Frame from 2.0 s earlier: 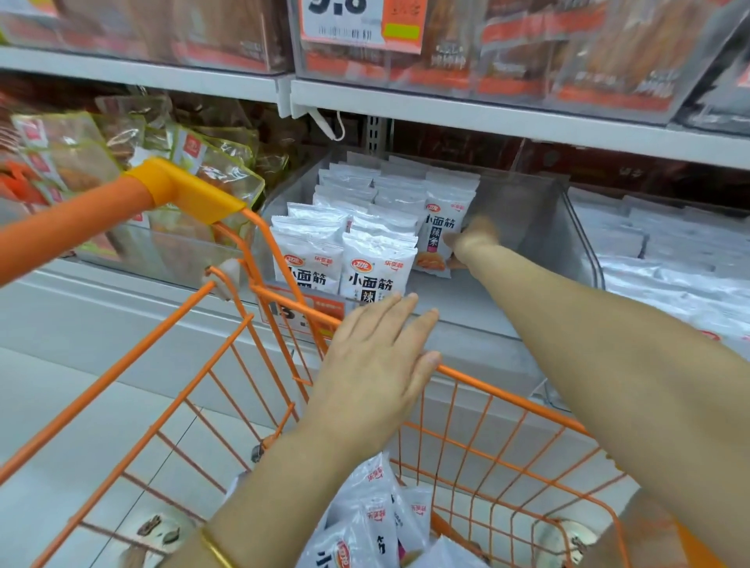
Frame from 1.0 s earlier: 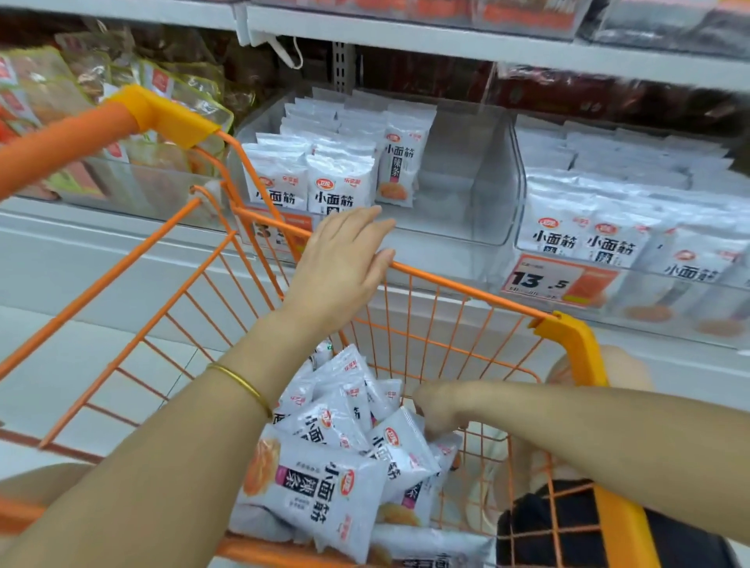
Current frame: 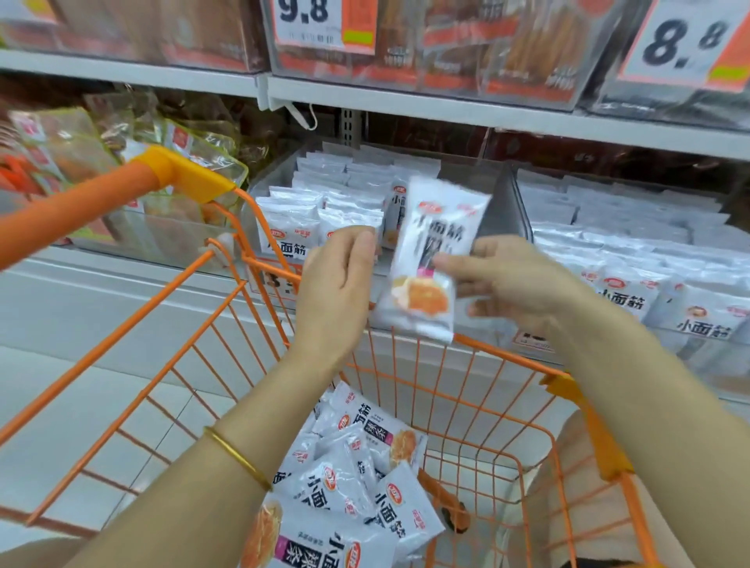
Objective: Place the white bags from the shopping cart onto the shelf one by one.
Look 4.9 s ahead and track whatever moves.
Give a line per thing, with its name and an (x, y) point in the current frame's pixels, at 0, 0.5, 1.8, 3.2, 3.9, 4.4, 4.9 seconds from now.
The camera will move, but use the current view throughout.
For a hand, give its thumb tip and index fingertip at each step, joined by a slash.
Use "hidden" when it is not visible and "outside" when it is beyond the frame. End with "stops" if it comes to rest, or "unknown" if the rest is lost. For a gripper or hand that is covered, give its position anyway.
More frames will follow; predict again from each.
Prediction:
white snack bag: (431, 258) (414, 223) (414, 231) hidden hidden hidden hidden
white snack bag: (401, 512) (401, 512) (398, 491) (410, 231) stops
white snack bag: (377, 430) (377, 430) (377, 430) (377, 430) (377, 430) (369, 440) (420, 466)
left hand: (370, 233)/(387, 248) (398, 298)/(394, 271) (399, 293)/(405, 280) (401, 305)/(398, 272) (393, 299)/(391, 273) (390, 300)/(390, 280) (386, 298)/(386, 279)
right hand: (429, 266)/(429, 270) (419, 233)/(426, 229) (401, 473)/(392, 468) (406, 241)/(420, 236) (403, 349)/(403, 347) (382, 449)/(388, 426) (410, 449)/(399, 434)

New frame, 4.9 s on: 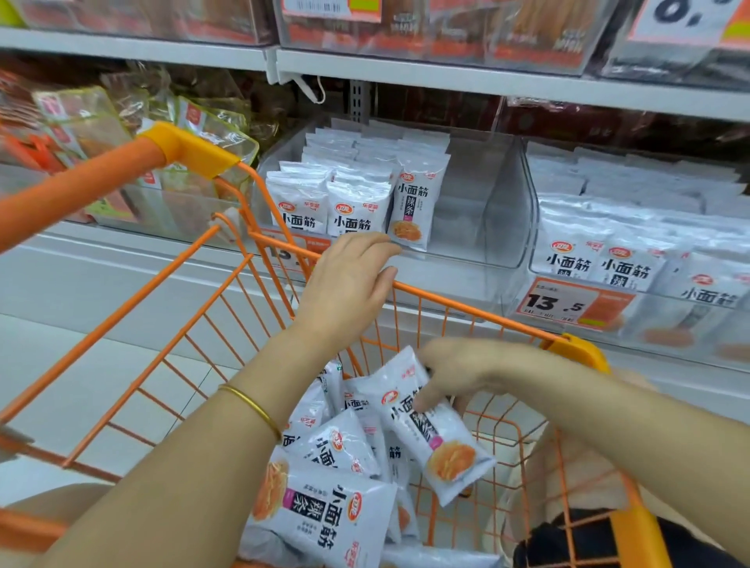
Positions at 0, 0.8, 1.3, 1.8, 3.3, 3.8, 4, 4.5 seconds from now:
white snack bag: (424, 424) (413, 211) (410, 211) (410, 211) hidden hidden hidden hidden
white snack bag: hidden (372, 431) (372, 431) (377, 445) (408, 214) (403, 211) stops
white snack bag: (335, 449) (335, 449) (335, 449) (335, 449) (335, 449) (335, 449) (338, 449) (402, 351)
left hand: (393, 266)/(393, 250) (393, 270)/(395, 248) (395, 270)/(396, 248) (384, 268)/(387, 249) (392, 268)/(395, 248) (391, 269)/(399, 251) (389, 269)/(398, 254) (418, 257)/(410, 289)
right hand: (416, 409)/(405, 396) (423, 202)/(427, 193) (432, 196)/(450, 180) (370, 430)/(381, 419) (405, 226)/(423, 219) (376, 355)/(388, 358) (346, 427)/(374, 428) (419, 303)/(431, 297)

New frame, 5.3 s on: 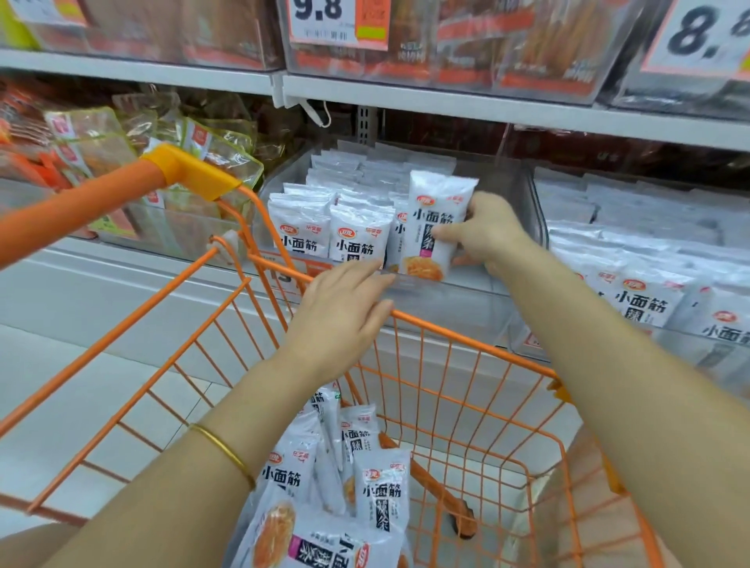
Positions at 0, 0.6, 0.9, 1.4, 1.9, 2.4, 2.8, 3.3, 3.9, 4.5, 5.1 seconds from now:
white snack bag: (431, 226) (406, 248) (406, 248) (406, 248) (406, 248) (406, 248) hidden hidden hidden hidden hidden
white snack bag: (382, 492) (382, 492) (382, 492) (376, 473) (400, 366) (440, 218) (408, 252) (410, 258) (410, 258) hidden hidden
white snack bag: (287, 471) (287, 471) (287, 471) (287, 471) (287, 471) (287, 471) (287, 471) (287, 471) (286, 475) (430, 268) (418, 253)
left hand: (391, 299)/(392, 273) (390, 297)/(396, 280) (388, 297)/(392, 286) (402, 292)/(405, 291) (408, 269)/(401, 291) (387, 289)/(388, 274) (387, 291)/(392, 280) (386, 290)/(387, 284) (376, 289)/(378, 289) (418, 191)/(424, 196) (396, 215)/(397, 214)
right hand: (431, 237)/(437, 223) (414, 248)/(437, 230) (367, 414)/(378, 410) (382, 445)/(381, 434) (411, 332)/(410, 309) (448, 212)/(450, 199) (416, 262)/(420, 247) (443, 238)/(466, 222) (303, 448)/(325, 454) (446, 231)/(462, 216) (424, 243)/(436, 238)

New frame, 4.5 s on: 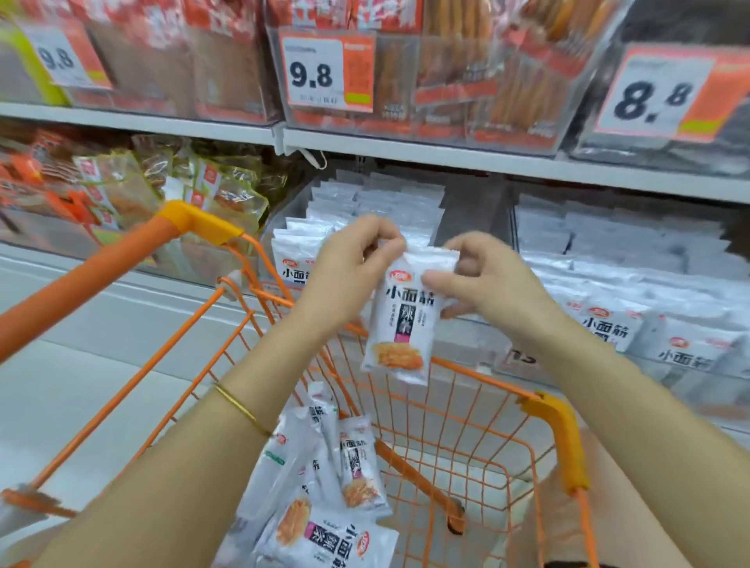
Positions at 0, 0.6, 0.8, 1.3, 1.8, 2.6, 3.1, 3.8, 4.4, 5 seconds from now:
white snack bag: (405, 314) (404, 287) (401, 287) (408, 290) stops
white snack bag: (270, 471) (270, 471) (270, 471) (270, 471) (299, 438) (467, 276) (465, 213) (458, 214) (455, 220) (455, 220)
white snack bag: hidden hidden hidden hidden hidden (328, 399) (328, 399) (328, 399) (327, 403) (340, 379)
left hand: (398, 242)/(402, 249) (385, 251)/(386, 250) (377, 263)/(379, 257) (309, 350)/(313, 356) (309, 394)/(312, 389) (370, 234)/(394, 223) (419, 258)/(412, 245) (405, 255)/(406, 238) (295, 386)/(317, 373) (357, 340)/(358, 347)
right hand: (423, 276)/(435, 264) (411, 274)/(423, 268) (406, 279)/(420, 281) (415, 289)/(430, 279) (378, 369)/(369, 370) (462, 276)/(457, 270) (474, 219)/(495, 219) (463, 228)/(483, 222) (385, 432)/(373, 424) (354, 404)/(357, 358)

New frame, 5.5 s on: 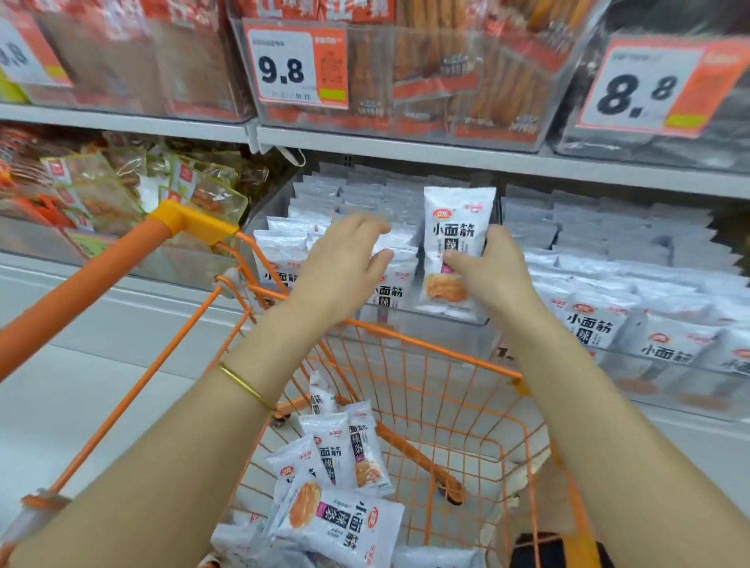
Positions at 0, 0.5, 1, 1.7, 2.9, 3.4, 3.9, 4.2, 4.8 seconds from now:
white snack bag: (455, 252) (445, 223) (444, 215) (429, 227) hidden hidden hidden hidden hidden
white snack bag: (330, 447) (330, 447) (330, 447) (327, 444) (440, 228) (441, 219) (444, 222) (442, 229) (442, 229)
white snack bag: (366, 449) (366, 449) (366, 449) (366, 449) (366, 449) (366, 449) (366, 449) (366, 449) (352, 434)
left hand: (386, 245)/(385, 221) (399, 281)/(395, 246) (396, 280)/(395, 238) (321, 343)/(336, 329) (409, 285)/(409, 250) (407, 286)/(409, 247) (390, 291)/(392, 252) (331, 341)/(345, 326) (319, 367)/(333, 362)
right hand: (447, 249)/(461, 239) (445, 226)/(464, 219) (451, 227)/(466, 224) (332, 427)/(338, 412) (448, 247)/(452, 237) (452, 238)/(462, 225) (450, 245)/(467, 238) (424, 282)/(409, 254) (350, 457)/(365, 446)

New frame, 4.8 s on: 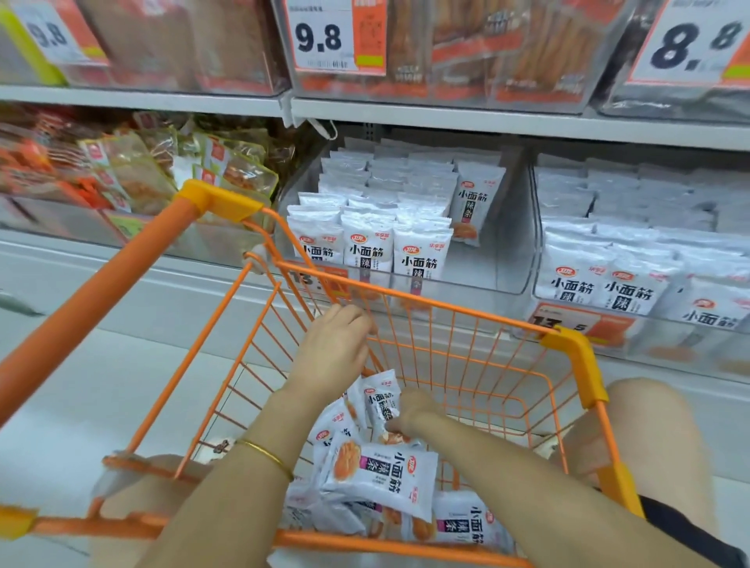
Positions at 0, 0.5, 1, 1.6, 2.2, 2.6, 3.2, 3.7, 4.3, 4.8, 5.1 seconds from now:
white snack bag: (383, 405) (417, 395) (430, 363) (494, 224) (475, 205) (474, 204) (474, 209) (474, 209) (474, 209) hidden hidden
white snack bag: (380, 472) (380, 472) (380, 472) (380, 472) (380, 472) (380, 472) (384, 473) (456, 393) (508, 186) (473, 219) (470, 212)
left hand: (355, 338)/(369, 334) (398, 333)/(391, 308) (414, 293)/(417, 314) (422, 251)/(419, 221) (423, 278)/(422, 240) (423, 280)/(423, 239) (386, 305)/(388, 298) (445, 392)/(437, 392) (436, 275)/(429, 243) (435, 293)/(436, 258) (430, 289)/(430, 259)
right hand: (383, 426)/(397, 416) (420, 407)/(419, 383) (418, 364)/(416, 357) (487, 243)/(505, 227) (476, 210)/(490, 211) (475, 224)/(499, 219) (389, 480)/(404, 444) (453, 386)/(453, 367) (496, 210)/(517, 206) (482, 238)/(494, 227) (468, 236)/(487, 227)

